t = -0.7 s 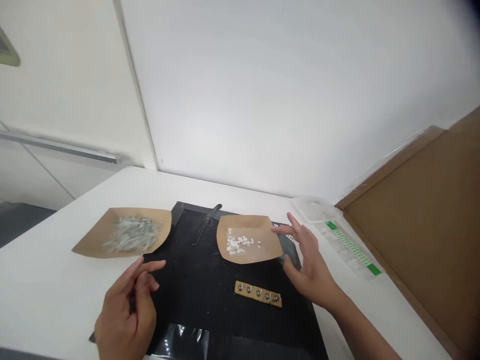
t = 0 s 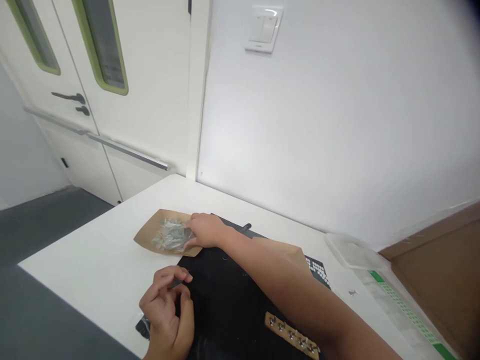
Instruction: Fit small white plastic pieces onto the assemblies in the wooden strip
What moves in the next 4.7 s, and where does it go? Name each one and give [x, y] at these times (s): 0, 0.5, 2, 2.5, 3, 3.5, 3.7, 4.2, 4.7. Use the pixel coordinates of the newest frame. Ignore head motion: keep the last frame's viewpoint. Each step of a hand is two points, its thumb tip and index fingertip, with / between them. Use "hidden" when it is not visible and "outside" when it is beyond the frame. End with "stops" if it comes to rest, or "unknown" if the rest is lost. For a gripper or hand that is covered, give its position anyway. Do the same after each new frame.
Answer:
small clear plastic nail tip: hidden hidden [189, 232] [242, 255] [320, 289] [294, 246] [292, 247] [296, 252] [281, 246]
left hand: [187, 282]/[179, 275] [191, 282]/[180, 276] [193, 288]/[197, 283] [277, 326]/[297, 334] [318, 297]/[323, 298] [283, 250]/[287, 241] [283, 254]/[288, 243] [289, 258]/[292, 254] [280, 246]/[281, 247]
right hand: [185, 249]/[187, 233] [194, 235]/[184, 231] [188, 240]/[188, 235] [293, 347]/[273, 286] [323, 293]/[318, 285] [306, 246]/[298, 249] [310, 243]/[302, 248] [314, 242]/[305, 247] [354, 235]/[335, 238]

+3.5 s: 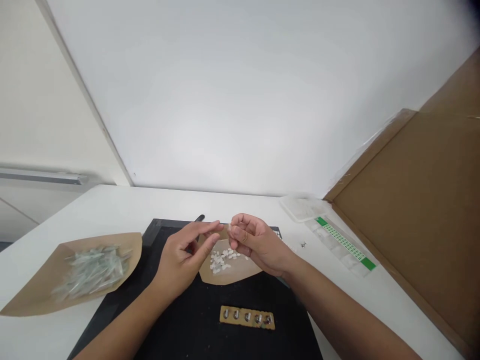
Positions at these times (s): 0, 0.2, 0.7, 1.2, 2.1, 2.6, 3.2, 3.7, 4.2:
small clear plastic nail tip: [227, 229] [223, 233] [226, 237] [216, 233] [216, 228] [216, 235] [226, 242] stops
left hand: [217, 238]/[222, 225] [217, 243]/[224, 227] [223, 245]/[227, 238] [213, 235]/[218, 234] [213, 239]/[217, 225] [214, 241]/[217, 231] [223, 246]/[226, 244] stops
right hand: [231, 228]/[232, 231] [232, 224]/[233, 229] [234, 222]/[235, 227] [266, 201]/[258, 208] unknown

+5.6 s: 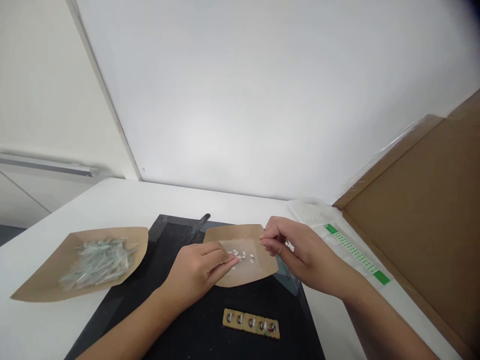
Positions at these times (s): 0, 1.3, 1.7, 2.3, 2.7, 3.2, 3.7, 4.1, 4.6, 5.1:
small clear plastic nail tip: [261, 239] [239, 253] [240, 255] [260, 242] [277, 251] [274, 253] [270, 257] [275, 253] [271, 256] [267, 256]
left hand: [233, 260]/[233, 262] [235, 254]/[239, 256] [233, 259]/[239, 259] [233, 256]/[236, 256] [235, 258]/[238, 258] [219, 261]/[246, 239] [234, 257]/[234, 256] [193, 232]/[199, 207] [193, 239]/[185, 246] [187, 241]/[186, 246]
right hand: [265, 237]/[272, 249] [239, 256]/[244, 260] [242, 255]/[247, 265] [263, 244]/[266, 252] [280, 252]/[280, 257] [277, 256]/[279, 262] [275, 261]/[275, 265] [280, 256]/[278, 257] [275, 257]/[276, 264] [272, 257]/[273, 263]

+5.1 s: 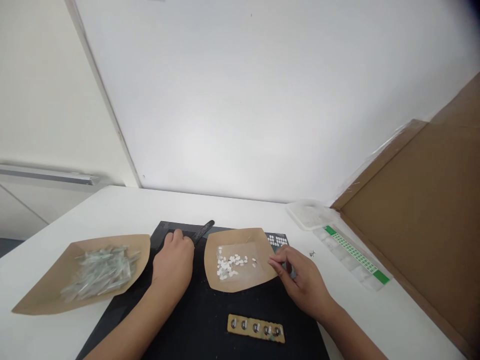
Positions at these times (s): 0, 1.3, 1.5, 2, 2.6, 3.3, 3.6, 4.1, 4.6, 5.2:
black nail file: [197, 239] [255, 266] [253, 268] [252, 269] [248, 268] [250, 268] [249, 267] [248, 267] [246, 265] [244, 263]
small clear plastic nail tip: [269, 259] [277, 261] [277, 260] [274, 259] [269, 257] [270, 258] [269, 258] [262, 263] [260, 256] [252, 259]
left hand: [188, 247]/[187, 252] [243, 273]/[250, 267] [245, 276]/[257, 261] [248, 279]/[262, 281] [248, 274]/[252, 290] [251, 278]/[253, 292] [249, 274]/[250, 295] [251, 272]/[261, 282] [248, 269]/[255, 288] [242, 272]/[237, 295]
right hand: [273, 260]/[274, 267] [281, 265]/[280, 273] [281, 264]/[280, 270] [277, 262]/[277, 269] [273, 259]/[274, 267] [274, 260]/[274, 268] [273, 260]/[273, 267] [266, 266]/[267, 277] [264, 257]/[265, 269] [257, 258]/[262, 274]

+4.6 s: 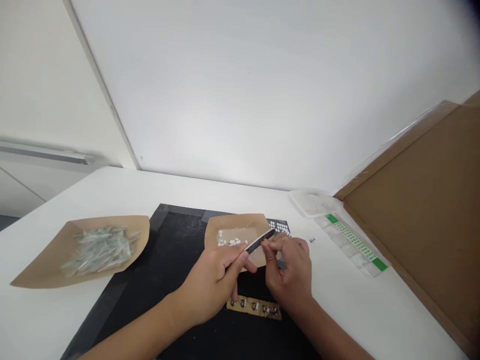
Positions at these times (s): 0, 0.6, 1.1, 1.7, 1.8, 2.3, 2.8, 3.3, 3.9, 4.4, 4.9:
black nail file: [250, 249] [248, 247] [244, 246] [242, 244] [244, 245] [244, 242] [244, 236] [247, 244] [253, 245] [250, 248] [250, 249]
small clear plastic nail tip: [263, 241] [254, 244] [249, 247] [249, 243] [246, 246] [250, 242] [251, 248] [253, 252] [256, 246] stops
left hand: [250, 253]/[255, 271] [243, 255]/[237, 277] [241, 252]/[238, 274] [239, 254]/[236, 272] [239, 253]/[236, 271] [239, 251]/[248, 240] [240, 251]/[254, 235] [240, 247]/[247, 241] [244, 254]/[253, 249] [246, 254]/[260, 247] [247, 255]/[261, 247]
right hand: [266, 242]/[267, 254] [260, 243]/[264, 258] [256, 243]/[261, 259] [255, 241]/[260, 258] [255, 242]/[260, 258] [255, 243]/[257, 247] [256, 253]/[260, 253] [260, 252]/[259, 254] [263, 250]/[262, 256] [260, 249]/[262, 257] [262, 244]/[262, 251]

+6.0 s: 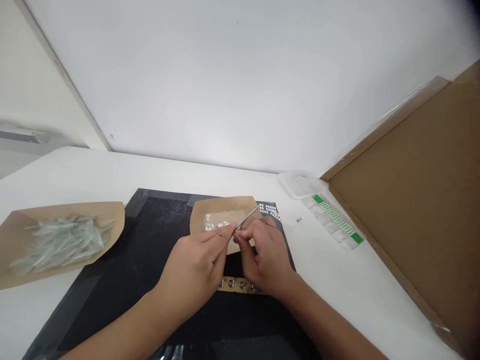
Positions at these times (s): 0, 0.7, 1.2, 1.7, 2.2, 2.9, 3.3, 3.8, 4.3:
small clear plastic nail tip: [234, 233] [234, 231] [233, 232] [239, 227] [242, 223] [242, 222] [243, 219] [243, 219] [242, 224]
left hand: [226, 239]/[238, 226] [226, 239]/[240, 233] [225, 238]/[238, 234] [227, 237]/[244, 227] [227, 240]/[245, 230] [227, 239]/[243, 237] [228, 236]/[240, 240] [227, 235]/[234, 247] [228, 231]/[240, 229]
right hand: [244, 228]/[248, 239] [245, 223]/[249, 235] [242, 226]/[245, 239] [246, 226]/[248, 236] [247, 224]/[249, 236] [247, 224]/[251, 239] [247, 222]/[251, 236] [245, 221]/[249, 235] [249, 219]/[250, 229]

